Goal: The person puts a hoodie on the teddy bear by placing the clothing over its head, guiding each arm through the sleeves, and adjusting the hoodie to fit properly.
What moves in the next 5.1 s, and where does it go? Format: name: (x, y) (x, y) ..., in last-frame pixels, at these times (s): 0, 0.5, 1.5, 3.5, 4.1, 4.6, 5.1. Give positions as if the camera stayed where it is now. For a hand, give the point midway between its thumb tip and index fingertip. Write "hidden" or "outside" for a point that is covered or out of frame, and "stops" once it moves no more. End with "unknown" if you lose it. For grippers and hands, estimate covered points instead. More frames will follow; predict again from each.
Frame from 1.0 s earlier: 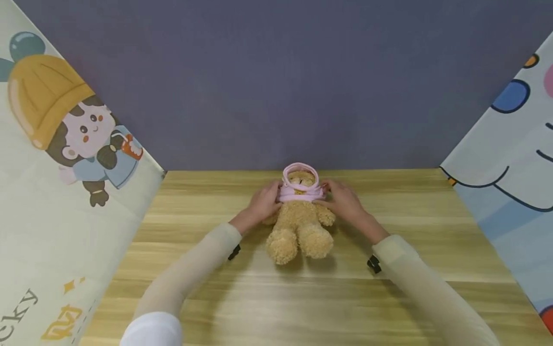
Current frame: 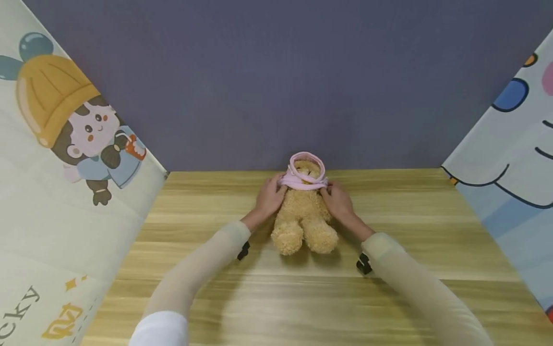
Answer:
tan teddy bear: (303, 204) (305, 204) (302, 205) (299, 211) (302, 213) stops
pink hoodie: (305, 181) (308, 181) (307, 184) (304, 187) (309, 190) (310, 192) (305, 192)
left hand: (288, 179) (293, 179) (290, 186) (285, 187) (288, 188) (291, 190) (300, 191)
right hand: (327, 185) (330, 187) (332, 188) (328, 186) (330, 186) (334, 192) (318, 196)

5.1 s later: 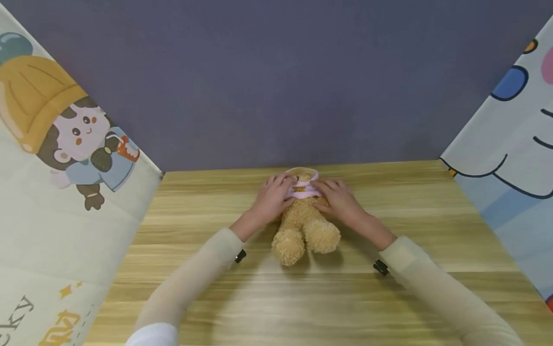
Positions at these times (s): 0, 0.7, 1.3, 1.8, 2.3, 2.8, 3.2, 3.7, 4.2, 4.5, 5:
tan teddy bear: (302, 212) (307, 213) (307, 216) (309, 215) (306, 217) (304, 208) (304, 212) (309, 210) (309, 213) stops

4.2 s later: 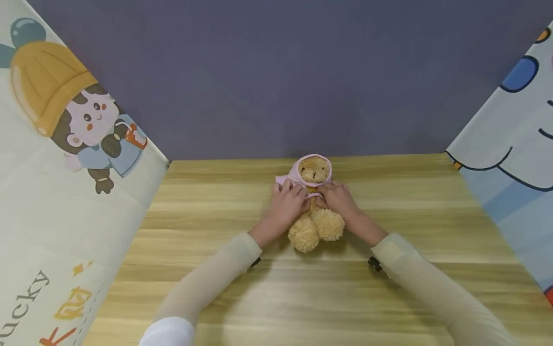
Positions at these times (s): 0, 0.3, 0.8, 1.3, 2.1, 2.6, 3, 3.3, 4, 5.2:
tan teddy bear: (314, 203) (318, 204) (318, 202) (319, 196) (311, 189) (293, 190) (313, 203) (318, 194) (320, 203) (312, 201)
pink hoodie: (307, 185) (311, 183) (312, 179) (314, 172) (308, 155) (306, 151) (309, 162) (317, 157) (309, 165) (308, 164)
left hand: (309, 198) (312, 199) (277, 196) (305, 195) (301, 177) (295, 169) (324, 187) (312, 174) (309, 186) (310, 171)
right hand: (323, 197) (328, 199) (336, 196) (328, 186) (319, 173) (321, 156) (326, 163) (330, 167) (328, 174) (319, 168)

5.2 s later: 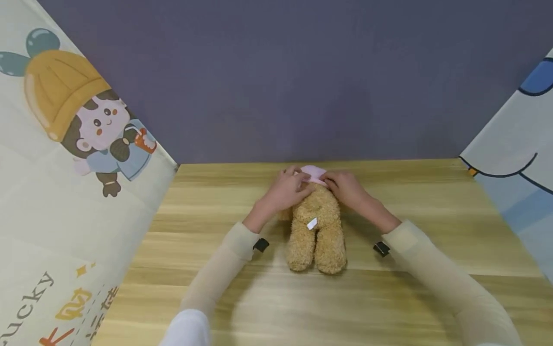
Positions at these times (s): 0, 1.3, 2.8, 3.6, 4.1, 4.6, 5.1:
tan teddy bear: (315, 214) (311, 228) (306, 222) (300, 225) stops
pink hoodie: (313, 175) (311, 190) (303, 193) (297, 190) (299, 200) (299, 199) (297, 194)
left hand: (315, 182) (309, 218) (301, 218) (296, 217) (297, 225) stops
right hand: (325, 180) (321, 220) (320, 217) (310, 219) (318, 229) (317, 227) (312, 220)

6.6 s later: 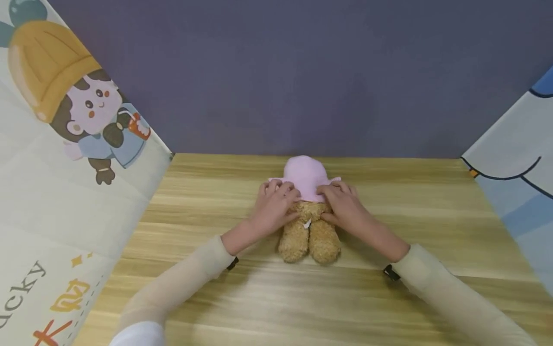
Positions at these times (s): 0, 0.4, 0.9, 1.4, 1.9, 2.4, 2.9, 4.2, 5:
tan teddy bear: (308, 209) (307, 210) (308, 208) (307, 207) (306, 209) (306, 213) (300, 207) (298, 210) (299, 200)
left hand: (300, 208) (297, 209) (299, 172) (300, 171) (303, 173) (300, 173) (303, 165) (296, 205) (295, 201)
right hand: (321, 206) (322, 209) (320, 192) (311, 171) (315, 177) (317, 178) (319, 171) (312, 206) (314, 204)

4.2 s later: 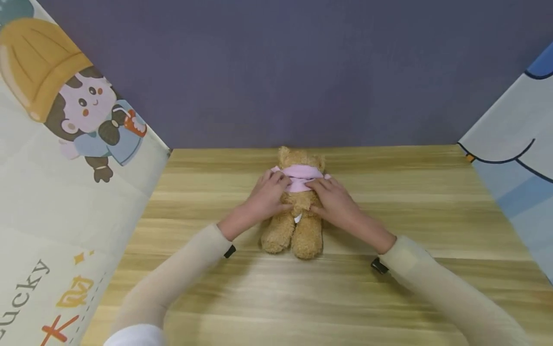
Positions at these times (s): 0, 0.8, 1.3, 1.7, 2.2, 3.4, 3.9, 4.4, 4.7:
tan teddy bear: (297, 199) (297, 190) (296, 192) (298, 192) (301, 191) (299, 189) (303, 187) (307, 181) (312, 173)
pink hoodie: (300, 178) (295, 174) (295, 181) (297, 182) (300, 178) (299, 179) (307, 176) (309, 171) (311, 157)
left hand: (295, 194) (293, 191) (292, 209) (291, 194) (299, 145) (274, 186) (285, 182) (289, 182) (292, 171)
right hand: (310, 194) (312, 193) (312, 205) (314, 210) (313, 217) (322, 210) (324, 211) (331, 205) (329, 177)

